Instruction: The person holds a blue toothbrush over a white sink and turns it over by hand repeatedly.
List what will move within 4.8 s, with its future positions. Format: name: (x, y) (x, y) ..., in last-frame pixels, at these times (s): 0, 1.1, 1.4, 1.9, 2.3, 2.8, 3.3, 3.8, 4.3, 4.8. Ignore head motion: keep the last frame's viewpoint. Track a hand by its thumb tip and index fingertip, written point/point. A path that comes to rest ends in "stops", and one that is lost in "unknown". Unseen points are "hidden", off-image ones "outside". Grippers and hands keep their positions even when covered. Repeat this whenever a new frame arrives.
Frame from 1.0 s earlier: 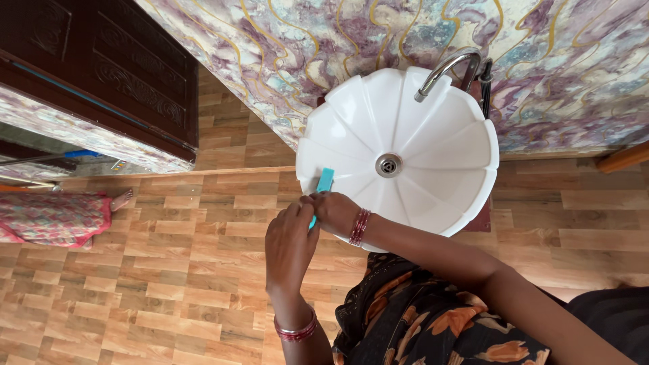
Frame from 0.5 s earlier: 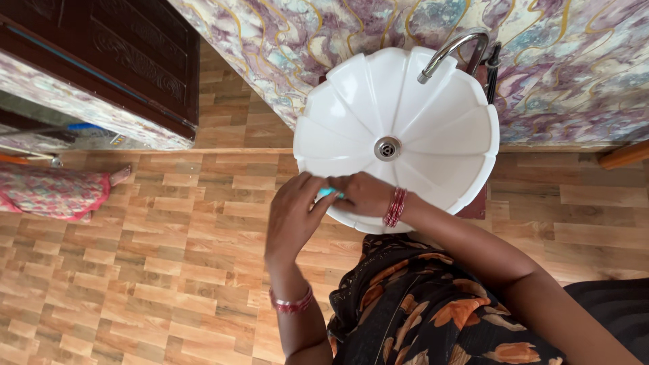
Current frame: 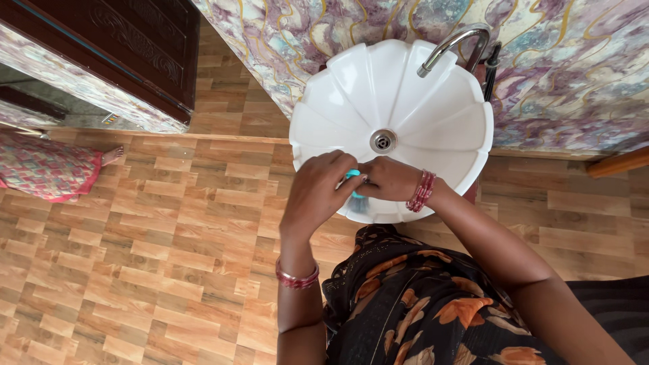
turquoise blue brush: (355, 186) (400, 179) (428, 185) (455, 177) (462, 141) (457, 115) (444, 99) (414, 88) (410, 77) (369, 88)
left hand: (358, 179)/(347, 177) (415, 184)/(399, 176) (437, 186)/(417, 180) (465, 187)/(447, 177) (461, 171)/(448, 161) (456, 154)/(451, 145) (444, 149)/(451, 138) (420, 141)/(429, 118) (405, 139)/(413, 111) (373, 143)/(374, 116)
right hand: (359, 191)/(364, 183) (402, 178)/(403, 174) (425, 189)/(422, 182) (454, 180)/(459, 168) (459, 160)/(458, 149) (449, 139)/(447, 130) (443, 133)/(437, 121) (414, 126)/(408, 115) (402, 121)/(400, 107) (371, 127)/(367, 115)

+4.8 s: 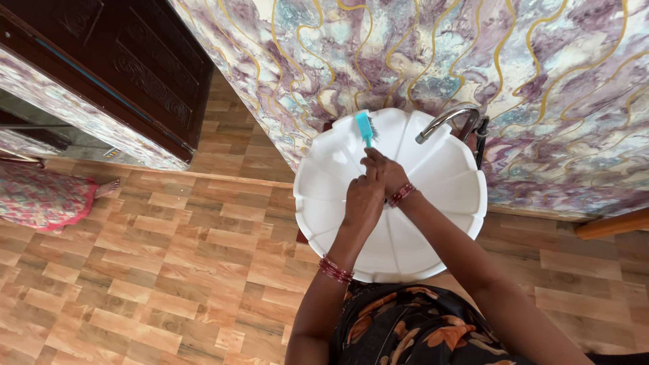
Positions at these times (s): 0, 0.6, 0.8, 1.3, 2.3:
turquoise blue brush: (368, 141) (347, 178) (344, 194) (342, 203) (354, 218)
left hand: (371, 190)/(372, 167) (335, 220)/(335, 197) (317, 215)/(320, 212) (313, 231)/(316, 224) (349, 235)/(345, 229)
right hand: (369, 175)/(365, 164) (334, 208)/(335, 200) (327, 213)/(329, 210) (328, 221)/(328, 220) (352, 236)/(349, 223)

